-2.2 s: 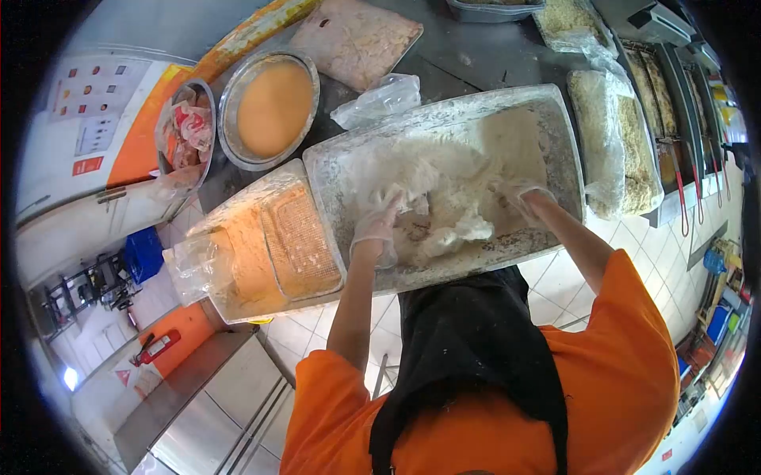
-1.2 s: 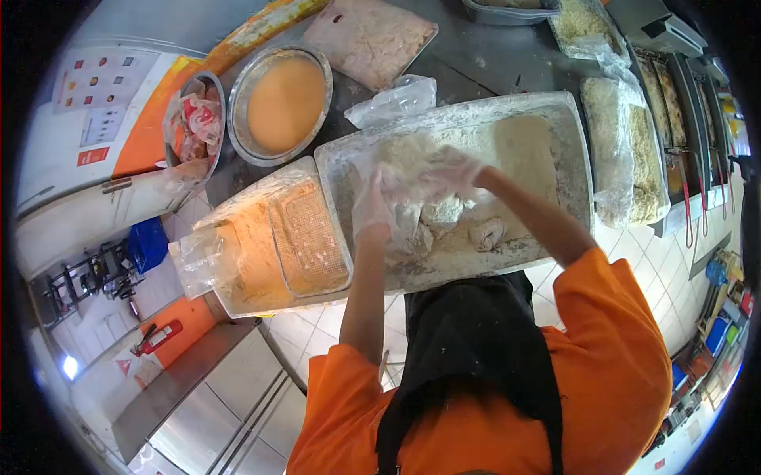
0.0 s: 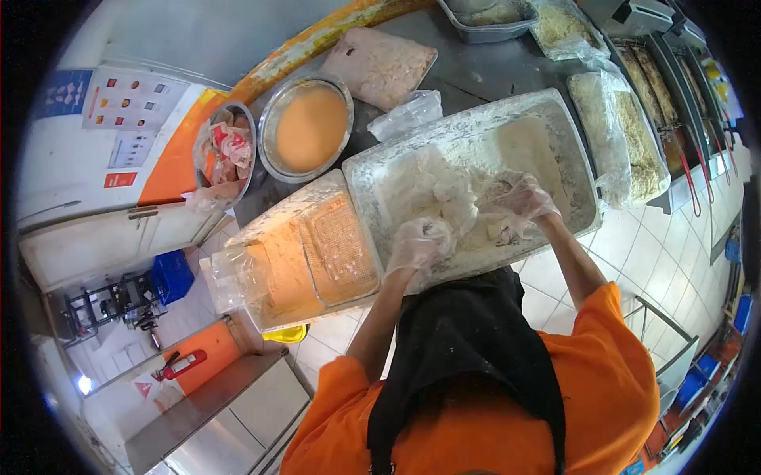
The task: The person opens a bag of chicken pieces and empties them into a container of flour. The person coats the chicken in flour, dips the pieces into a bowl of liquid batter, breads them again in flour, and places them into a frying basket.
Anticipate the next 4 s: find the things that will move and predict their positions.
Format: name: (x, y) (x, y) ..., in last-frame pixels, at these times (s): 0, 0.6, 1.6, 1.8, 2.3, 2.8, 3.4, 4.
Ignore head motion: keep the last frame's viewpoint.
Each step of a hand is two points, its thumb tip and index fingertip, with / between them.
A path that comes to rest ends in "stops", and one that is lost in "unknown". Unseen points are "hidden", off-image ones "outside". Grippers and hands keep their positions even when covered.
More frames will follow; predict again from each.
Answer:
floured chicken piece: (504, 190) (334, 215) stops
floured chicken piece: (436, 235) (321, 270) (351, 234) stops
floured chicken piece: hidden hidden hidden (456, 205) (420, 176) (310, 224) stops
floured chicken piece: hidden hidden hidden hidden hidden hidden (450, 189) (318, 244)
left hand: (440, 233)/(431, 221) (311, 278)/(309, 269) (300, 256)/(297, 250) (283, 283)/(284, 278) (278, 300)/(282, 295) (278, 314)/(282, 310) (282, 299)/(283, 292) (279, 304)/(282, 297)
right hand: (496, 198)/(499, 188) (338, 209)/(335, 194) (423, 227)/(426, 221) (430, 228)/(434, 222) (348, 233)/(358, 217) (388, 197)/(392, 184) (425, 206)/(421, 199) (357, 193)/(364, 181)

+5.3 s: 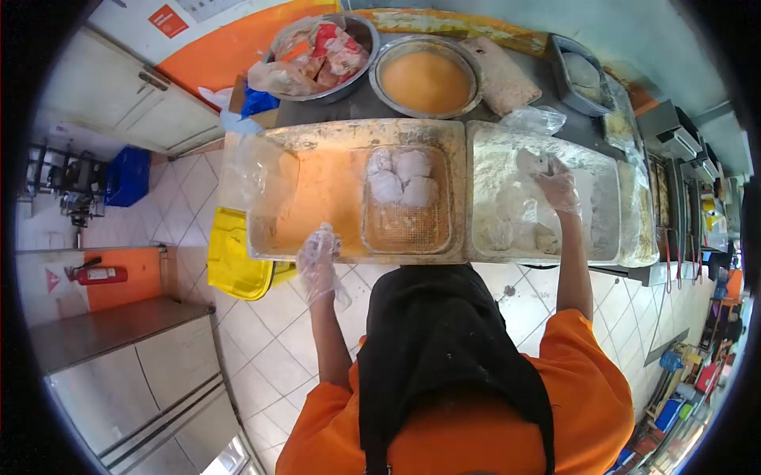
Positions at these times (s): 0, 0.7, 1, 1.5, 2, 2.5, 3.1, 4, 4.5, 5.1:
floured chicken piece: (531, 165) (394, 205) stops
floured chicken piece: (499, 234) (499, 234) (499, 234) (498, 229) (513, 206) (421, 182) (396, 238) stops
floured chicken piece: hidden hidden hidden (540, 216) (550, 218) (567, 192) (418, 216) stops
floured chicken piece: hidden hidden hidden hidden hidden hidden hidden (541, 212) (533, 204) (506, 204)
floured chicken piece: hidden hidden hidden hidden hidden hidden hidden hidden (563, 203) (584, 209)
left hand: (328, 234)/(329, 230) (310, 239)/(313, 235) (454, 223)/(460, 213) (512, 214)/(509, 206) (522, 214)/(510, 203) (418, 194)/(413, 171) (396, 228)/(380, 217) (545, 211)/(538, 211) (537, 209)/(531, 209) (507, 200)/(504, 201)
right hand: (531, 171)/(535, 158) (529, 205)/(531, 195) (528, 221)/(531, 211) (534, 223)/(536, 218) (555, 216)/(554, 215) (576, 199)/(575, 196) (553, 202)/(550, 195) (564, 208)/(564, 200) (556, 210)/(558, 202) (576, 207)/(578, 205)

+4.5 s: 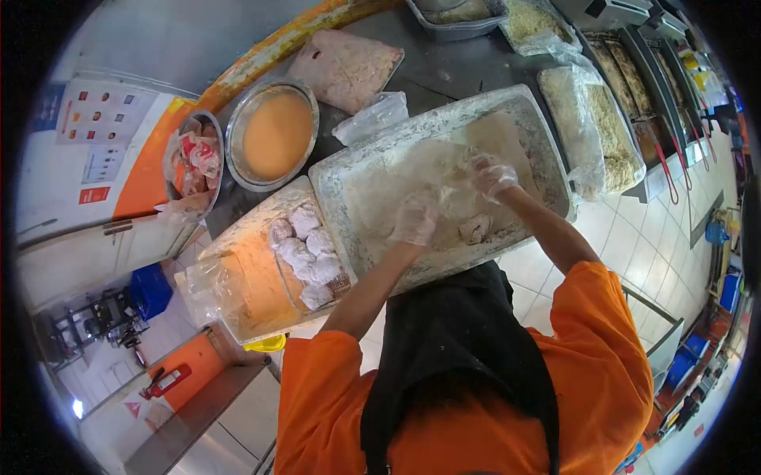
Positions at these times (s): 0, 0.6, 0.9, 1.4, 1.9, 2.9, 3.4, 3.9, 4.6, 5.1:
floured chicken piece: (426, 204) (388, 227) (323, 255) (308, 276) hidden hidden hidden hidden hidden hidden
floured chicken piece: (480, 169) (501, 172) (405, 193) (284, 233) hidden hidden hidden hidden hidden hidden
floured chicken piece: (474, 228) (474, 228) (474, 228) (474, 228) (487, 216) hidden hidden hidden hidden hidden
left hand: (431, 209)/(428, 209) (385, 223)/(387, 222) (318, 254)/(318, 248) (285, 302)/(287, 304) (313, 260)/(308, 263) (323, 271)/(320, 253) (415, 193)/(427, 187) (436, 225)/(433, 222) (420, 164)/(426, 158) (243, 217)/(247, 200)
right hand: (475, 180)/(477, 168) (491, 173)/(495, 167) (407, 205)/(403, 199) (422, 205)/(434, 190) (478, 224)/(482, 209) (340, 249)/(339, 231) (444, 184)/(420, 182) (435, 154)/(396, 154) (432, 170)/(413, 175) (457, 175)/(454, 169)

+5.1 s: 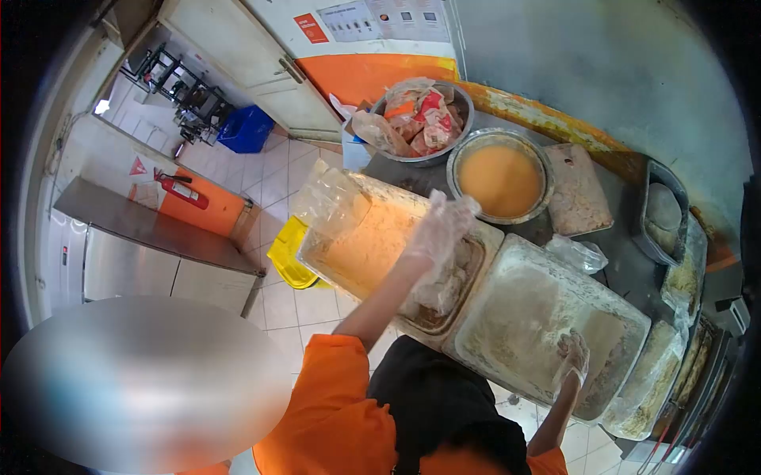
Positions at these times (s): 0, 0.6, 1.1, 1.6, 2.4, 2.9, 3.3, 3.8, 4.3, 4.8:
chicken bag with orange stripe: (402, 110) (402, 110) (402, 110) (406, 115) (384, 94) (384, 94) (401, 107) (385, 86) (397, 96) (417, 113)
left hand: (464, 214)/(471, 205) (434, 108)/(440, 108) (447, 115)/(450, 104) (428, 83)/(429, 88) (376, 150)/(381, 144) (384, 113)/(388, 111) (414, 85)/(405, 85) (382, 64)/(382, 63) (410, 70)/(407, 72) (419, 118)/(418, 107)
right hand: (574, 336)/(572, 330) (505, 333)/(509, 332) (496, 340)/(502, 340) (500, 348)/(500, 349) (501, 333)/(495, 343) (504, 339)/(497, 347) (504, 346)/(499, 350) (502, 336)/(497, 346) (503, 342)/(499, 347) (504, 319)/(505, 325)

